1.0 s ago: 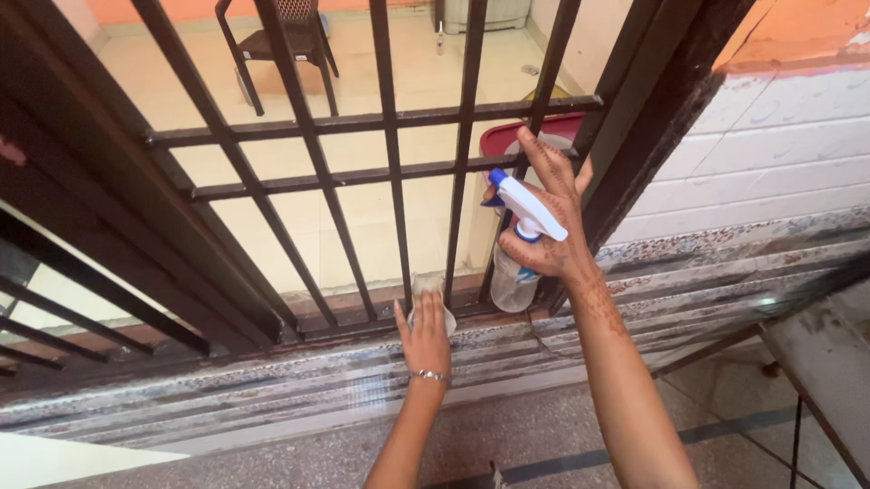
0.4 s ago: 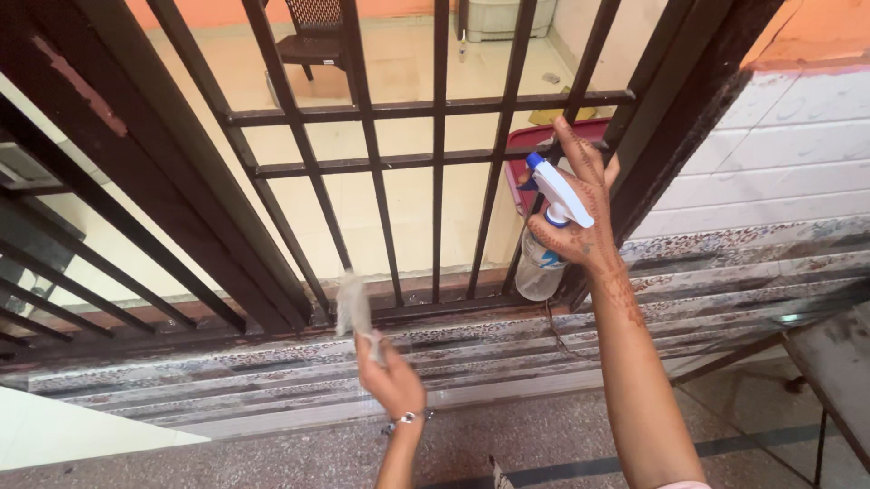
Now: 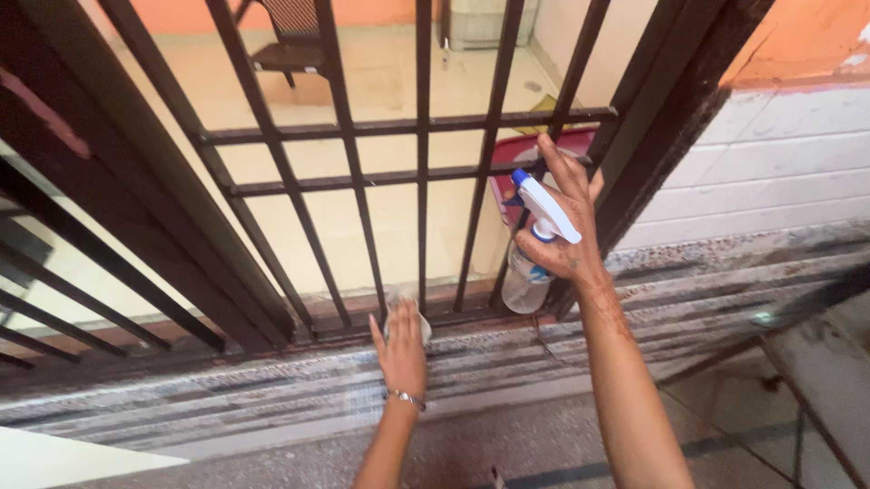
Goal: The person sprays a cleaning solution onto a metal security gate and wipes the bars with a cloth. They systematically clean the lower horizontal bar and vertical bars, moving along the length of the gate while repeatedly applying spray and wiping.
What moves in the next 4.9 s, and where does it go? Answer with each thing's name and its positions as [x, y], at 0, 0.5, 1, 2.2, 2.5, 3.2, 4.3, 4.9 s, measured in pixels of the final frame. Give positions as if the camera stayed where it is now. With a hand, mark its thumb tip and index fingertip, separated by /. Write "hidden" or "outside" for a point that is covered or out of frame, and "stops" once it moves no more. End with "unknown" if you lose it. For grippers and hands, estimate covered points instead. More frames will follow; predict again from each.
clear spray bottle with white and blue trigger: [533, 253] [527, 252] [536, 245] [528, 256] [532, 257] [524, 262] [464, 281] [464, 283]
grayish-white cleaning cloth: [405, 315] [400, 310] [401, 307] [406, 313] [411, 317] [374, 337] [369, 296] [370, 320]
left hand: [409, 343]/[410, 296] [411, 323]/[404, 295] [406, 321]/[406, 292] [407, 334]/[409, 300] [413, 344]/[414, 309] [367, 361]/[365, 336] [366, 338]/[361, 296] [374, 343]/[373, 307]
right hand: [521, 239]/[514, 196] [518, 245]/[512, 195] [521, 242]/[510, 199] [516, 246]/[515, 201] [521, 244]/[523, 203] [512, 246]/[518, 209] [445, 249]/[445, 211] [446, 243]/[443, 209]

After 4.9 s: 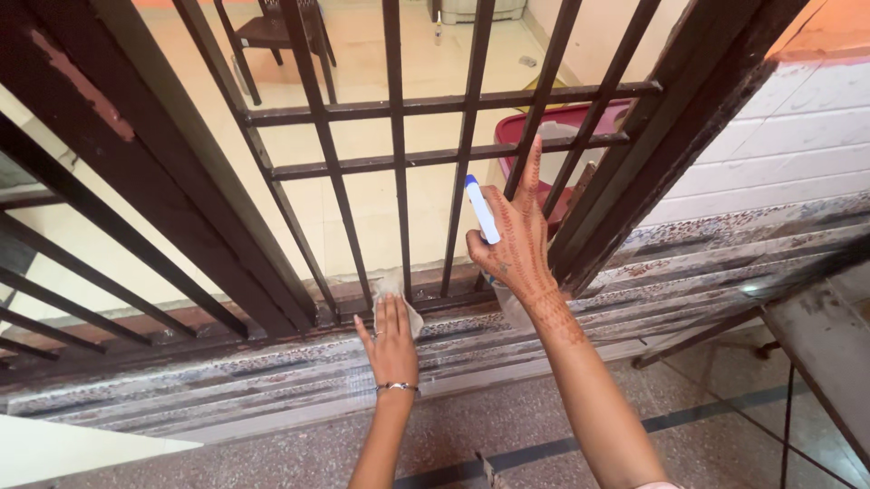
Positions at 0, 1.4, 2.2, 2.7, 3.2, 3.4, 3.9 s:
grayish-white cleaning cloth: [394, 306] [396, 299] [401, 300] [401, 298] [399, 292] [399, 293] [237, 305]
left hand: [399, 328]/[396, 293] [402, 317]/[401, 282] [401, 323]/[404, 288] [402, 314]/[402, 282] [403, 305]/[402, 280] [399, 310]/[402, 284] [281, 342]/[260, 317]

